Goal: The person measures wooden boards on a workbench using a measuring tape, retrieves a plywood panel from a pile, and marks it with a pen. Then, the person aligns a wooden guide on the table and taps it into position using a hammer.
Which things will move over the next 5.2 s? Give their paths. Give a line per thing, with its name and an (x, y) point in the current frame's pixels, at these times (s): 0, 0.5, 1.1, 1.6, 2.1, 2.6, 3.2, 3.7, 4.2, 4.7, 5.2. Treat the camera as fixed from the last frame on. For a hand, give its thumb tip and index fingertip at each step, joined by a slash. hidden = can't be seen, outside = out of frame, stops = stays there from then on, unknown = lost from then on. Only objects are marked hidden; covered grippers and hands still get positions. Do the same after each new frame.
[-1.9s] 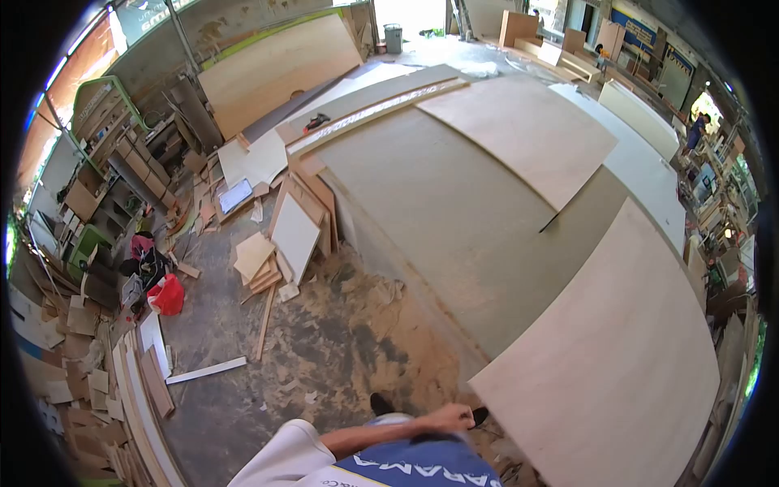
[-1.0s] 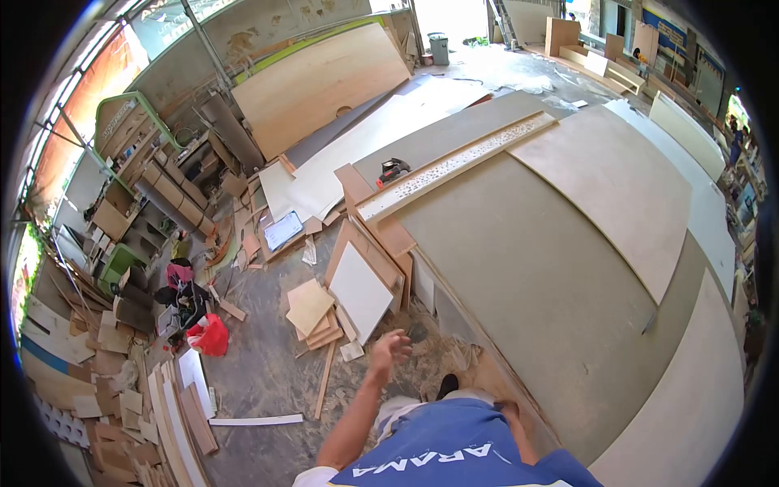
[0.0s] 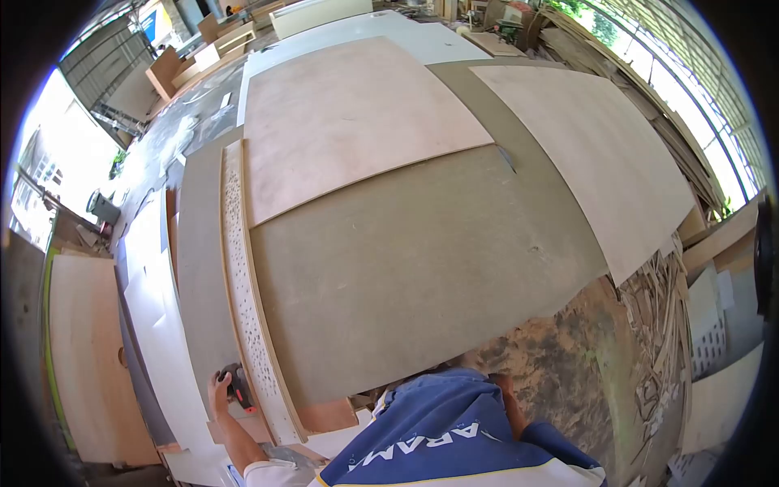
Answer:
black tape measure with yellow blade: (226, 374) (211, 400) (392, 338) (522, 309) (547, 283) (616, 199) (556, 129) (516, 131) (510, 133) (510, 132) (549, 197)
left hand: (227, 375)/(218, 370) (211, 390)/(203, 399) (386, 344)/(363, 337) (513, 317)/(504, 312) (488, 299)/(480, 296) (282, 294)/(278, 293) (350, 186)/(349, 188) (373, 187)/(353, 187) (382, 247)/(368, 238) (390, 255)/(379, 243) (457, 299)/(448, 295)
right hand: (488, 375)/(491, 379) (505, 355)/(505, 355) (437, 341)/(424, 296) (517, 325)/(507, 308) (538, 297)/(538, 284) (606, 219)/(604, 210) (556, 143)/(552, 137) (514, 132)/(511, 129) (509, 136)/(505, 133) (511, 137)/(507, 132) (548, 202)/(544, 198)

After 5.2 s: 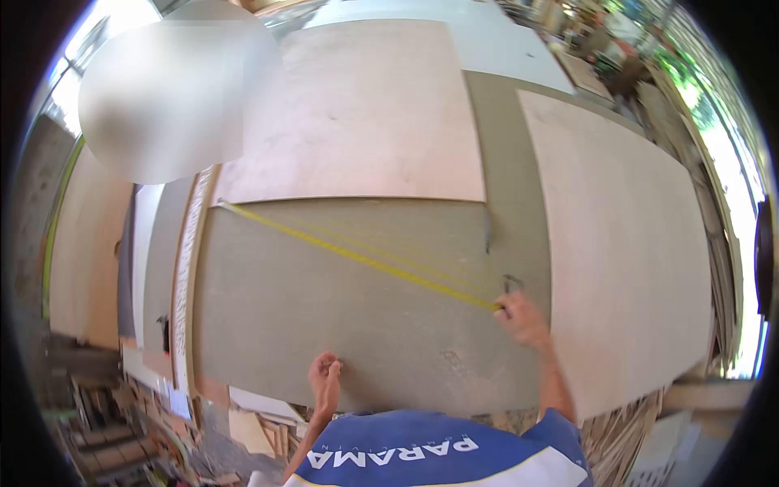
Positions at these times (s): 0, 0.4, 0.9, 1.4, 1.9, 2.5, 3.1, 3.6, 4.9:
black tape measure with yellow blade: (504, 308) (421, 397) (379, 392) (367, 402) (366, 403) (345, 405) (277, 400) (251, 408) (396, 485)
left hand: (336, 363)/(333, 353) (362, 371)/(365, 366) (372, 381)/(369, 370) (357, 370)/(352, 362) (361, 368)/(356, 358) (336, 372)/(326, 362) (274, 372)/(267, 360) (262, 380)/(254, 364) (409, 458)/(416, 447)
right hand: (498, 315)/(499, 305) (416, 400)/(419, 391) (370, 401)/(376, 388) (355, 407)/(359, 397) (353, 409)/(360, 395) (333, 409)/(339, 399) (267, 403)/(275, 393) (241, 409)/(249, 402) (405, 480)/(404, 472)

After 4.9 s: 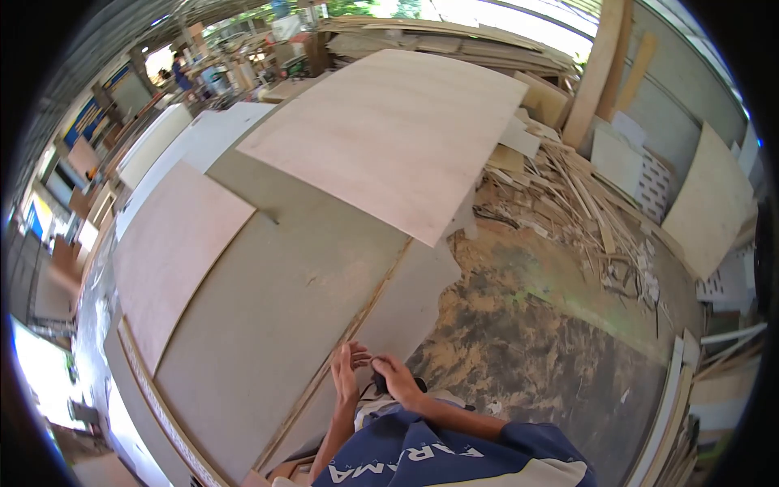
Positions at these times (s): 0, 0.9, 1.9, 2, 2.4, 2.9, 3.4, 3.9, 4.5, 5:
black tape measure with yellow blade: (381, 381) (399, 247) (410, 221) (398, 234) (350, 277) (398, 223) (419, 216) (400, 261) (402, 262) (406, 266)
left hand: (353, 350)/(356, 344) (406, 235)/(407, 244) (414, 217)/(413, 224) (401, 236)/(399, 242) (346, 312)/(345, 317) (404, 219)/(403, 226) (424, 211)/(425, 217) (406, 254)/(404, 262) (405, 256)/(404, 262) (410, 261)/(410, 266)
right hand: (374, 367)/(370, 366) (456, 200)/(456, 204) (429, 196)/(429, 205) (443, 182)/(442, 189) (481, 144)/(482, 149) (471, 164)/(472, 164) (465, 176)/(466, 174) (474, 194)/(474, 192) (472, 205)/(472, 206) (471, 212)/(470, 213)

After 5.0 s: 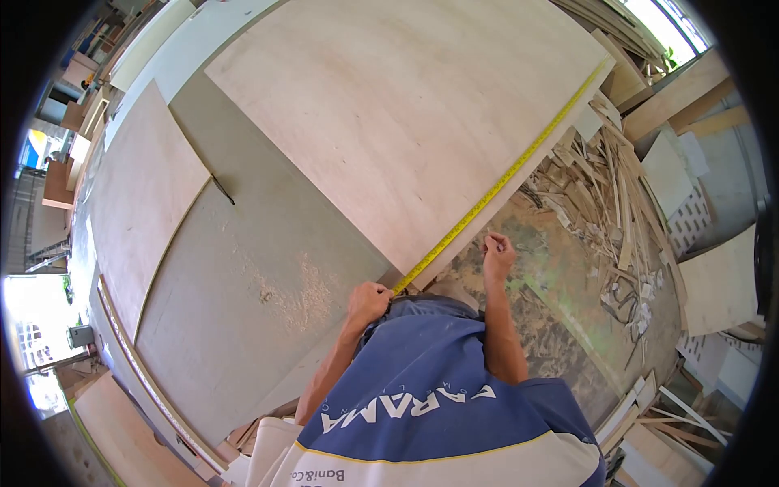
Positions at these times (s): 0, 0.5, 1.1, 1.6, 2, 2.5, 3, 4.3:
black tape measure with yellow blade: (383, 296) (394, 300) (393, 301) (423, 318) (423, 343) (365, 404) (331, 464) (176, 435)
left hand: (390, 293)/(388, 294) (397, 297)/(395, 298) (397, 298)/(395, 299) (431, 320)/(429, 317) (427, 341)/(427, 338) (368, 408)/(369, 401) (319, 464)/(319, 458) (175, 431)/(171, 434)
right hand: (490, 238)/(489, 237) (494, 279)/(493, 276) (489, 273)/(487, 271) (534, 185)/(527, 185) (530, 209)/(517, 211) (366, 386)/(368, 387) (316, 421)/(320, 421) (290, 389)/(291, 389)

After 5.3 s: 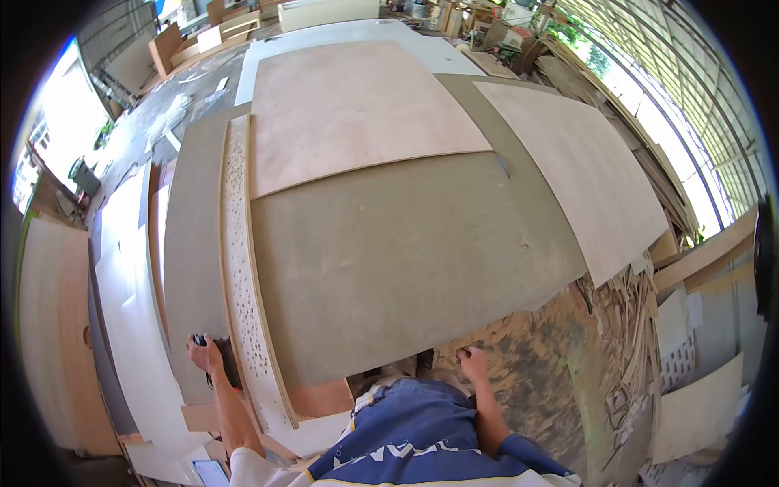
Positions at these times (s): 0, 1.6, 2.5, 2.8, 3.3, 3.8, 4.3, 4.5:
black tape measure with yellow blade: (200, 342) hidden (589, 365) (616, 359) (651, 392) (621, 394) (643, 409) (650, 413)
left hand: (205, 336)/(191, 336) (357, 287)/(326, 277) (591, 374)/(590, 365) (620, 365)/(618, 358) (654, 394)/(653, 392) (621, 399)/(620, 394) (635, 415)/(632, 411) (646, 422)/(646, 416)
right hand: (460, 351)/(460, 352) (502, 384)/(501, 387) (557, 443)/(555, 441) (567, 450)/(565, 449) (568, 453)/(563, 453) (593, 482)/(591, 482) (621, 472)/(619, 472) (620, 481)/(618, 481)

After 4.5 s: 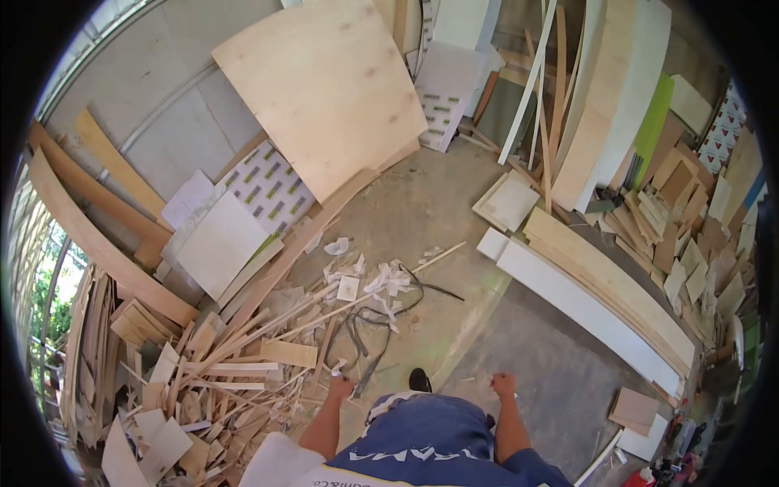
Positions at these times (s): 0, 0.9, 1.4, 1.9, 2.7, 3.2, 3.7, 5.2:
black tape measure with yellow blade: (340, 377) (374, 264) (389, 216) (366, 119) hidden hidden (409, 125) (430, 356)
left hand: (358, 385)/(348, 384) (379, 258)/(370, 263) (392, 213)/(388, 219) (370, 116)/(366, 119) (425, 136)/(425, 140) (437, 130)/(439, 137) (409, 119)/(408, 126) (408, 362)/(422, 367)
right hand: (492, 376)/(490, 380) (495, 196)/(495, 201) (451, 113)/(449, 116) (424, 72)/(423, 75) (383, 36)/(384, 37) (392, 45)/(393, 47) (398, 109)/(398, 111) (411, 345)/(410, 348)

